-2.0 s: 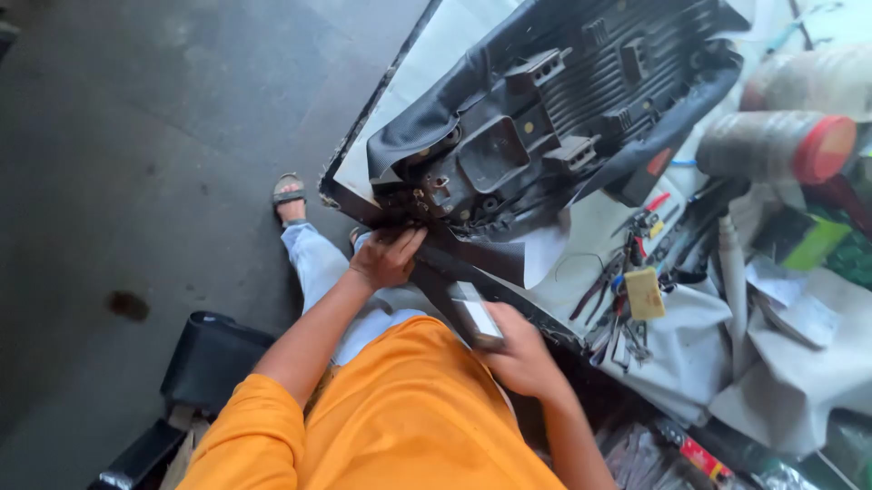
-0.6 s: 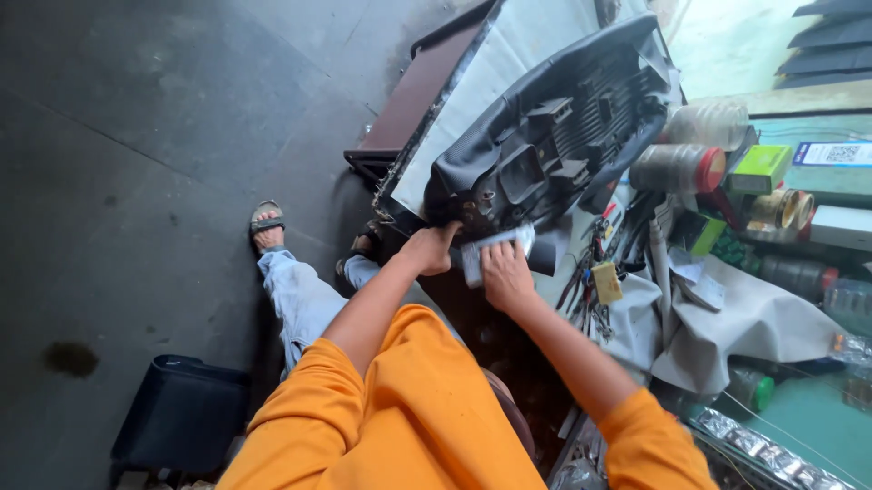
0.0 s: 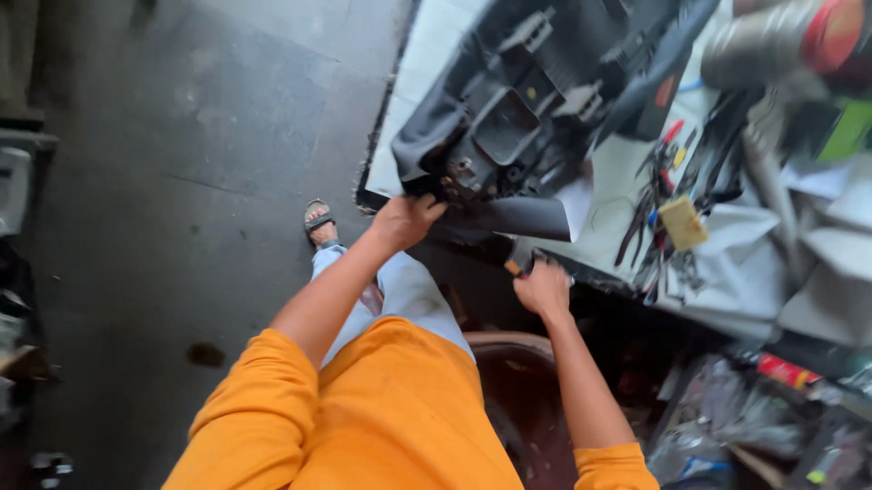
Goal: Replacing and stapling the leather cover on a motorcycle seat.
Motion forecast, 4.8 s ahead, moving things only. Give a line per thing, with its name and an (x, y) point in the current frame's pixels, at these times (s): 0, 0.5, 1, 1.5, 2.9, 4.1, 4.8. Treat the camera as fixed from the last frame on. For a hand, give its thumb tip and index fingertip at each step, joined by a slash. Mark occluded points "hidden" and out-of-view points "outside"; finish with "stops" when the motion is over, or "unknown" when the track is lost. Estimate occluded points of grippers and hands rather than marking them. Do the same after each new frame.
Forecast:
motorcycle seat with black leather cover: (538, 95) (505, 126) (500, 134) (507, 137) (513, 140) (515, 137) (477, 94)
silver staple gun: (533, 263) (604, 229) stops
left hand: (426, 219)/(441, 206) (423, 220)/(426, 209) (430, 227)/(431, 218) (428, 224)/(435, 215) (440, 214)/(440, 205) (441, 225)/(445, 220) (411, 229)/(410, 225)
right hand: (521, 279)/(536, 263) (502, 267)/(511, 265) (441, 226)/(450, 223) (449, 232)/(451, 229) (452, 221)/(457, 219) (460, 229)/(465, 223) (598, 241)/(609, 242)

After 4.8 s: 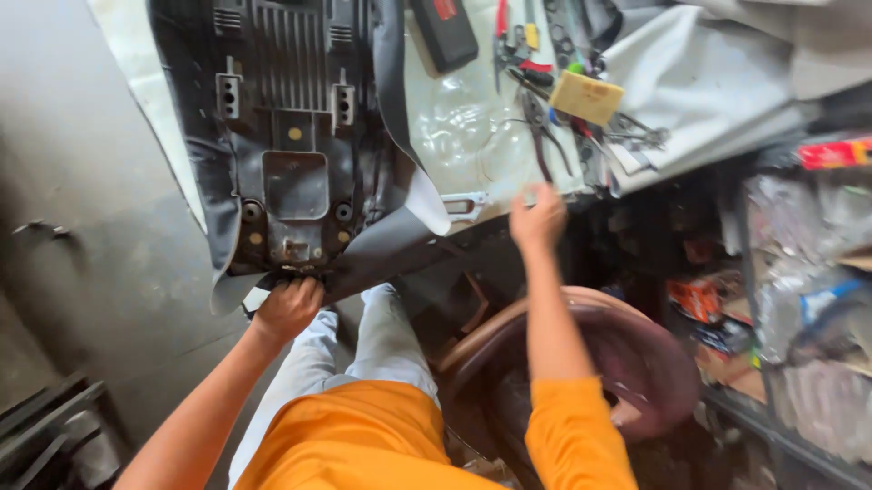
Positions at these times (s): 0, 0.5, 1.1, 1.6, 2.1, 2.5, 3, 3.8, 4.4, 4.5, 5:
motorcycle seat with black leather cover: (297, 136) (329, 124) (354, 139) (362, 133) (367, 131) (364, 129) (339, 124) (352, 124) (268, 73) (234, 49) hidden
pliers with maroon handles: (542, 133) (555, 166) (353, 318) (348, 321) (352, 312) (361, 316) (444, 326) (486, 155) stops
left hand: (311, 295)/(310, 291) (324, 311)/(322, 293) (325, 315)/(329, 300) (328, 321)/(333, 302) (334, 324)/(336, 307) (330, 317)/(342, 293) (334, 317)/(337, 302) (347, 268)/(345, 255) (310, 285)/(292, 282) (266, 275)/(253, 274) unknown
right hand: (519, 195)/(533, 188) (543, 188)/(552, 187) (369, 367)/(354, 344) (368, 354)/(356, 329) (367, 337)/(365, 329) (378, 335)/(379, 334) (453, 365)/(450, 352) (363, 267)/(354, 257) (342, 242)/(342, 218) (324, 223)/(320, 207) unknown

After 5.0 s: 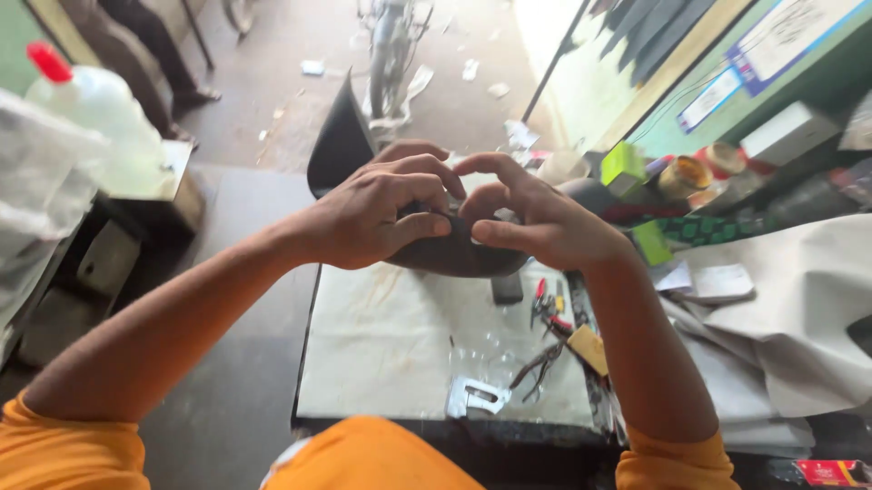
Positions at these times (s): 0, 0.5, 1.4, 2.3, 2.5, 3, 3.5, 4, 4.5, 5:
motorcycle seat with black leather cover: (436, 225) (424, 165) (428, 175) (428, 156) (414, 123) (441, 153) (462, 218) (388, 222) (383, 235) (385, 241)
silver staple gun: (477, 397) (477, 397) (477, 397) (477, 397) (477, 397) (477, 397) (477, 397) (477, 397) (446, 351) (389, 373)
left hand: (448, 236)/(447, 221) (450, 154)/(451, 158) (451, 146)/(441, 129) (434, 159)/(431, 169) (460, 158)/(424, 159) (393, 254)/(467, 215) (445, 380)/(489, 350) (389, 366)/(408, 351) (341, 360)/(367, 348) (355, 359)/(381, 352)
right hand: (474, 238)/(456, 185) (477, 183)/(480, 168) (469, 180)/(479, 181) (481, 256)/(493, 231) (456, 200)/(479, 182) (500, 239)/(495, 213) (479, 252)/(496, 264) (440, 321)/(458, 314) (443, 372)/(459, 346) (388, 383)/(398, 375)

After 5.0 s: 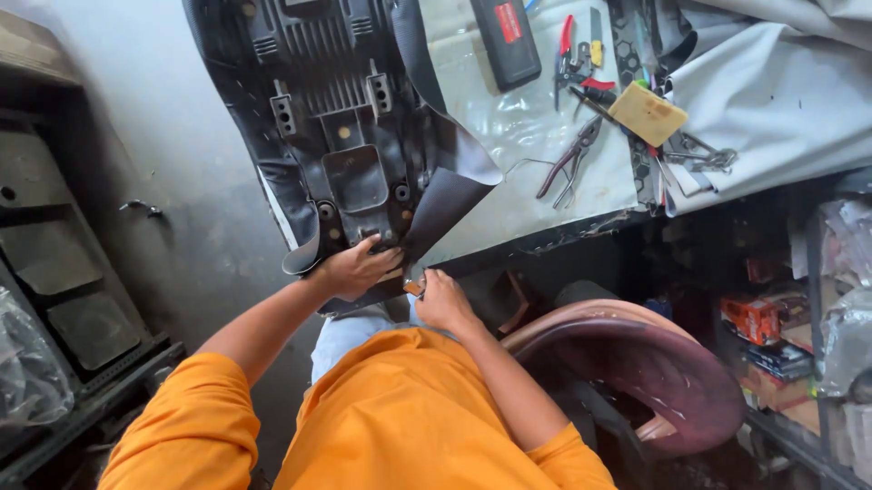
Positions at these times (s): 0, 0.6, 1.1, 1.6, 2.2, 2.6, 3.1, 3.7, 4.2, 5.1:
motorcycle seat with black leather cover: (343, 122) (359, 132) (352, 132) (355, 132) (362, 134) (372, 143) (371, 144) (382, 151) (380, 157) (388, 158)
silver staple gun: (416, 283) (407, 250) (439, 299) (421, 296) (399, 269) (402, 294) (389, 294) (433, 329) (402, 318) (400, 297)
left hand: (372, 279)/(397, 261) (384, 267)/(387, 222) (387, 266)/(383, 256) (381, 261)/(379, 258) (385, 255)/(392, 241) (392, 260)/(394, 224) (379, 266)/(395, 222) (390, 273)/(383, 269) (388, 272)/(383, 268) (385, 265)/(405, 247)
right hand: (420, 296)/(426, 281) (428, 281)/(434, 279) (455, 319)/(459, 309) (423, 314)/(424, 296) (398, 286)/(408, 281) (414, 302)/(415, 296) (402, 287)/(406, 281) (447, 320)/(455, 317) (408, 328)/(414, 318) (402, 295)/(407, 292)

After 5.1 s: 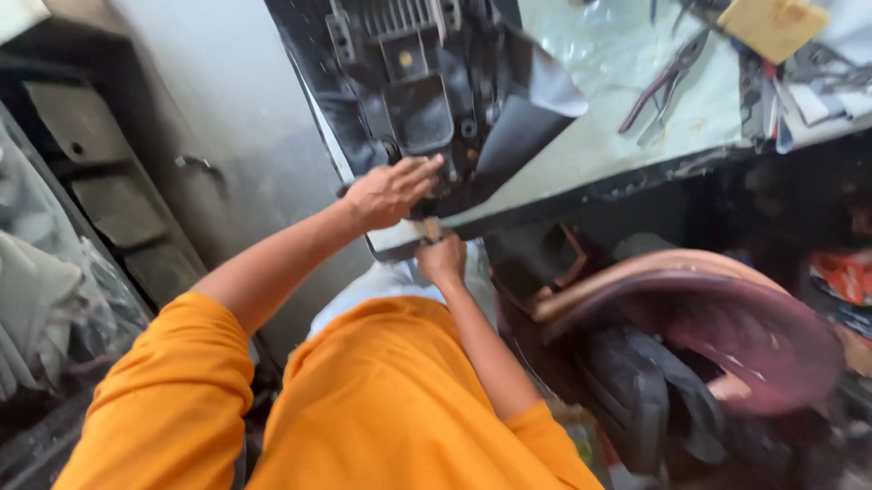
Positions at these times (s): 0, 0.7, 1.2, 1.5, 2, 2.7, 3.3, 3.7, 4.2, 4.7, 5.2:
motorcycle seat with black leather cover: (416, 82) (425, 77) (394, 61) (372, 39) outside outside outside outside (264, 52) (322, 65) (340, 66)
silver staple gun: (431, 231) (429, 257) (421, 261) (517, 226) (590, 163) stops
left hand: (411, 205)/(434, 184) (452, 187)/(437, 165) (434, 190)/(419, 164) (433, 177)/(418, 165) (259, 114)/(271, 121) (302, 92)/(315, 105) (299, 82)/(318, 92) (295, 37)/(275, 31) outside (430, 6)/outside (504, 17)/(440, 25)
right hand: (429, 240)/(433, 238) (427, 245)/(419, 247) (419, 250)/(415, 256) (504, 225)/(504, 228) (554, 70)/(557, 80) outside outside outside (575, 33)/(592, 11) (568, 58)/(579, 82) (455, 185)/(467, 136)

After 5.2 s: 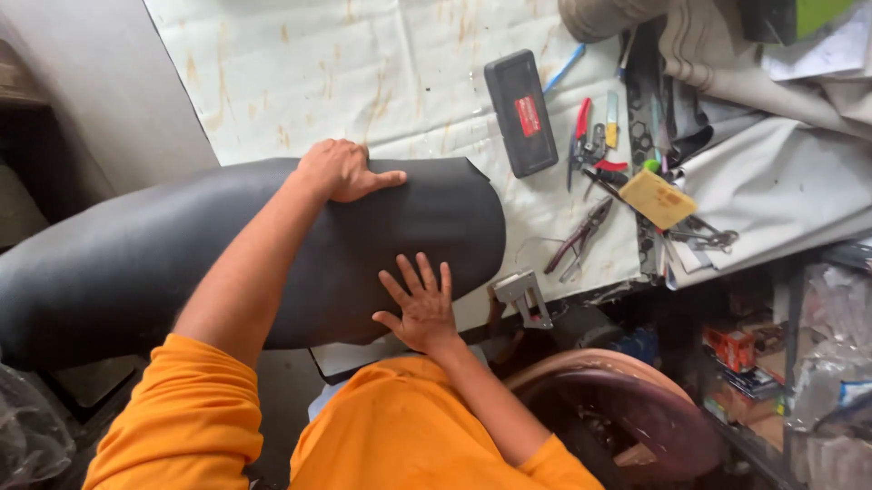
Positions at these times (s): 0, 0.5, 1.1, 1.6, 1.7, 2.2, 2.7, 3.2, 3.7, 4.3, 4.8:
motorcycle seat with black leather cover: (252, 259) (258, 264) (255, 295) (278, 334) (287, 352) (288, 385) (284, 348) (337, 340) (400, 319) (400, 337) (363, 320)
left hand: (405, 185)/(352, 181) (411, 182)/(361, 171) (420, 181)/(374, 191) (406, 204)/(364, 223) (402, 220)/(364, 243) (395, 267)/(365, 294) (444, 235)/(424, 247) (424, 222)/(413, 246) (411, 222)/(401, 249) (410, 232)/(410, 241) (447, 232)/(439, 242)
right hand: (376, 321)/(384, 277) (408, 201)/(431, 169) (430, 174)/(430, 176) (433, 218)/(428, 199) (427, 232)/(421, 212) (428, 274)/(431, 263) (440, 289)/(444, 271) (470, 306)/(485, 271) (480, 299)/(491, 256) (496, 268)/(490, 250) (509, 274)/(506, 249)

